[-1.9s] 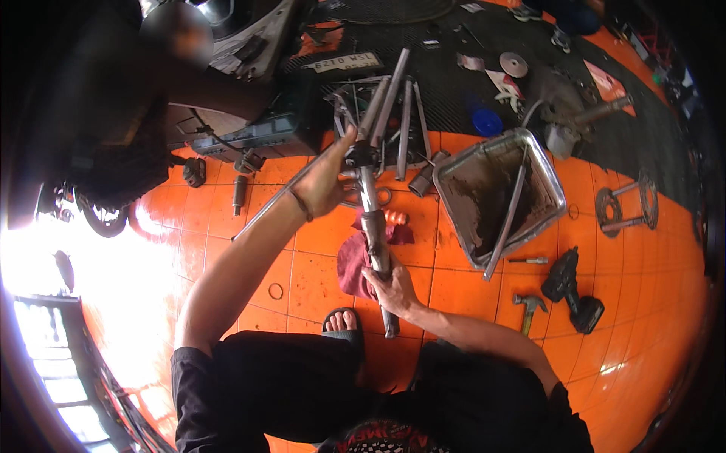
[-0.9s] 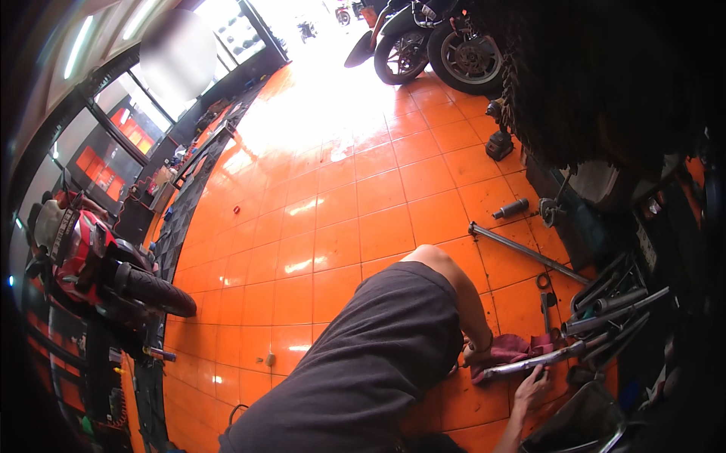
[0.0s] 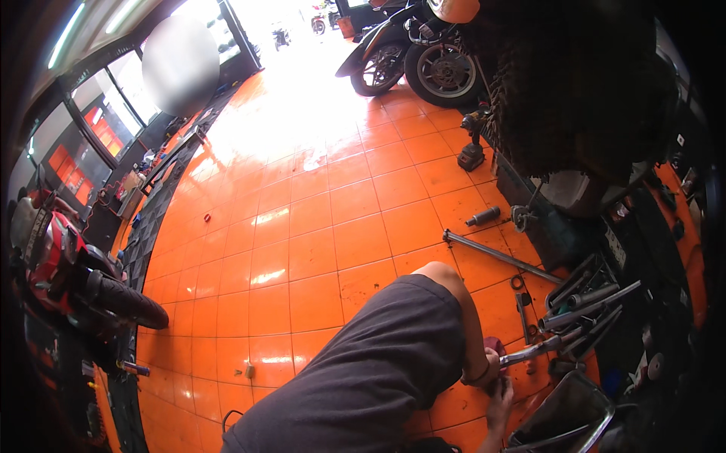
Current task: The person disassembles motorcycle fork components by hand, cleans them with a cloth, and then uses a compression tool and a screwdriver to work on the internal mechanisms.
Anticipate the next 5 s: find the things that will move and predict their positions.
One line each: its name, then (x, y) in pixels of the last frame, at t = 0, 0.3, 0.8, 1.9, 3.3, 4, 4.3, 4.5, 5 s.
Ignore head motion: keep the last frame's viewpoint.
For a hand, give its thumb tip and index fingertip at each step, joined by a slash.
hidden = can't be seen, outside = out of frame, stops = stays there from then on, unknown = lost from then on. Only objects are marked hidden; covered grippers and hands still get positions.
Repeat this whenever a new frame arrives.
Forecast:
silver fork leg with T-handle compression tool: (525, 354) (535, 355) (531, 352) (543, 340) (583, 332) (583, 332) (583, 332) (583, 332) (565, 337)
green-handled screwdriver: hidden hidden hidden hidden (664, 320) (664, 320) (658, 318) (654, 328) (625, 412)
left hand: (480, 383)/(487, 365) (484, 387)/(492, 366) (491, 378)/(500, 357) (470, 380)/(482, 384) (599, 374)/(610, 342) (590, 382)/(602, 348) (592, 383)/(604, 349) (592, 385)/(608, 350) (601, 371)/(606, 344)
right hand: (500, 377)/(493, 381) (499, 386)/(495, 386) (505, 385)/(501, 387) (484, 386)/(486, 378) (599, 396)/(596, 400) (654, 333)/(658, 331) (658, 330)/(659, 330) (654, 333)/(653, 334) (620, 409)/(624, 404)

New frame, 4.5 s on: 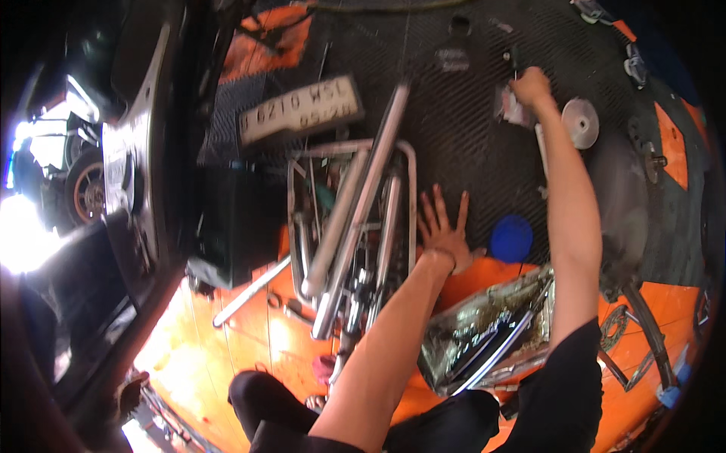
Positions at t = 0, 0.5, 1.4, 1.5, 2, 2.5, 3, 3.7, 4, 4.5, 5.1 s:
silver fork leg with T-handle compression tool: (353, 317) (354, 319) (355, 321) (359, 318) (308, 394) outside outside outside outside outside outside
green-handled screwdriver: (512, 66) (540, 356) (399, 416) (406, 402) (410, 380) (398, 418) outside outside outside outside outside
left hand: (487, 252)/(464, 192) (483, 219)/(457, 176) (374, 283)/(356, 261) (376, 281)/(366, 264) (330, 374)/(327, 365) outside/(293, 447) outside outside outside outside outside
right hand: (519, 78)/(520, 75) (512, 381)/(531, 344) (389, 417)/(405, 411) (399, 403)/(412, 396) (410, 383)/(416, 377) (389, 425)/(401, 423) outside outside outside outside outside

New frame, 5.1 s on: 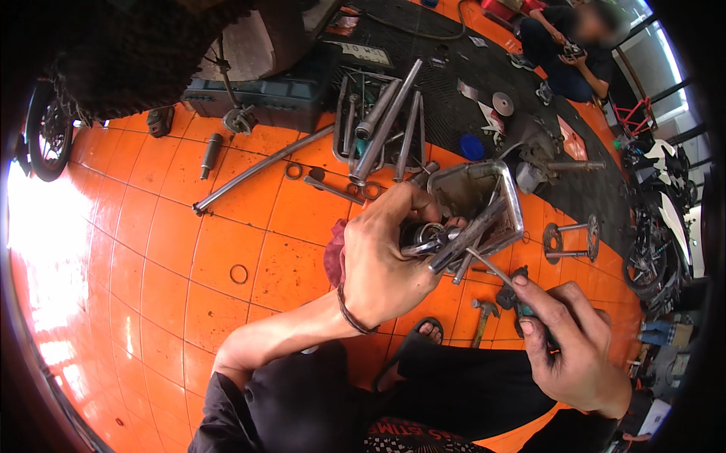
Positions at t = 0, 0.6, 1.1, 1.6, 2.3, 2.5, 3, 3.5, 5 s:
silver fork leg with T-handle compression tool: (422, 240) (423, 233) (453, 251) (447, 249) (440, 246) (442, 229) (431, 205) (451, 247) (439, 265)
green-handled screwdriver: (514, 289) (514, 269) (553, 290) (574, 299) (523, 290) (524, 267) (528, 251) (546, 285) (532, 334)
left hand: (451, 227)/(428, 221) (469, 221)/(444, 207) (493, 253)/(479, 232) unknown
right hand: (530, 324)/(523, 280) (531, 318)/(521, 272) (570, 335)/(556, 286) (581, 314)/(579, 296) (524, 330)/(522, 288) (530, 314)/(529, 265) (545, 309)/(549, 251) (559, 336)/(552, 288) (539, 355)/(521, 313)

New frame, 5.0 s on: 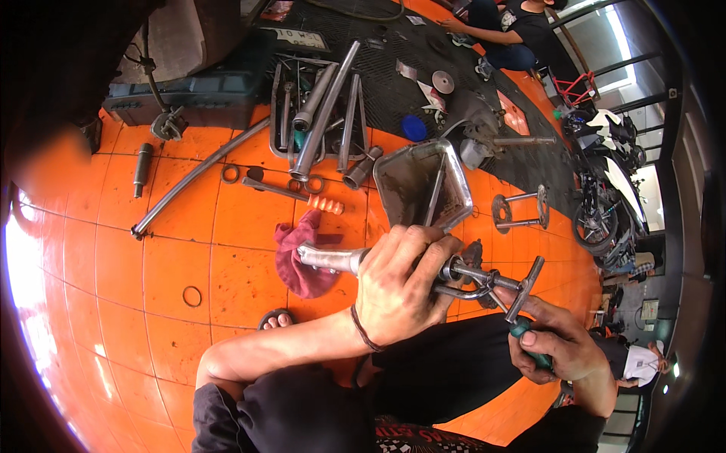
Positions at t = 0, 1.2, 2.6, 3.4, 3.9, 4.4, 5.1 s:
silver fork leg with T-handle compression tool: (408, 266) (409, 257) (406, 270) (403, 288) (374, 262) (264, 204) (265, 158)
green-handled screwdriver: (513, 319) (510, 302) (529, 301) (506, 319) (531, 262) (360, 277) (392, 239)
left hand: (449, 273)/(456, 244) (440, 266)/(442, 234) (440, 268)/(440, 236) (446, 297)/(437, 268) (413, 265)/(395, 231) (272, 194)/(238, 167) (284, 81)/(266, 95)
right hand: (524, 338)/(498, 300) (519, 324)/(507, 291) (551, 318)/(520, 279) (535, 357)/(508, 320) (522, 284)/(536, 262) (354, 277)/(361, 268) (349, 311)/(358, 283)

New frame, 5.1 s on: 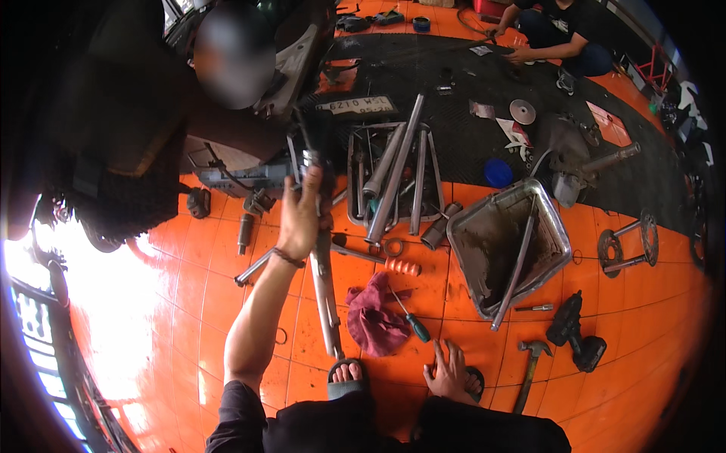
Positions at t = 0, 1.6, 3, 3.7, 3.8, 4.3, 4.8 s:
silver fork leg with T-handle compression tool: (319, 232) (351, 203) (351, 203) (351, 203) (351, 203) (344, 197) (337, 181)
red cloth: (377, 317) (374, 304) (369, 340) (378, 335) stops
left hand: (315, 168)/(316, 177) (392, 335)/(382, 324) (366, 351)/(365, 340) (374, 298)/(373, 281) (372, 233)/(367, 225) (366, 171)/(350, 147) (346, 181)/(324, 144)
right hand: (426, 368)/(439, 342) (416, 366)/(427, 340) (485, 100)/(491, 105) (374, 311)/(367, 308) (392, 324)/(398, 294) (437, 333)/(440, 321) (507, 167)/(509, 158)

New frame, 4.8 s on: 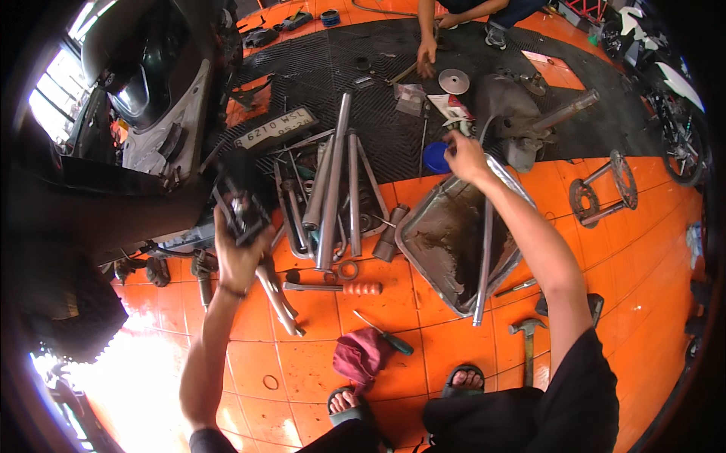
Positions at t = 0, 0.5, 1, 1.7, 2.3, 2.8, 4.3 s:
silver fork leg with T-handle compression tool: (252, 243) (229, 358) (226, 358) outside (260, 441) (286, 418) (324, 430)
long black-handled screwdriver: hidden (421, 140) (449, 172) (530, 290) (529, 405) (548, 420) (591, 448)
left hand: (269, 230)/(237, 197) (254, 374)/(201, 340) (254, 394)/(192, 351) (346, 415)/(283, 366) (373, 418)/(336, 354) (388, 396)/(349, 371) (418, 414)/(400, 397)
right hand: (446, 150)/(446, 139) (422, 134)/(418, 131) (424, 121)/(415, 113) (579, 323)/(576, 301) outside/(606, 447) outside unknown

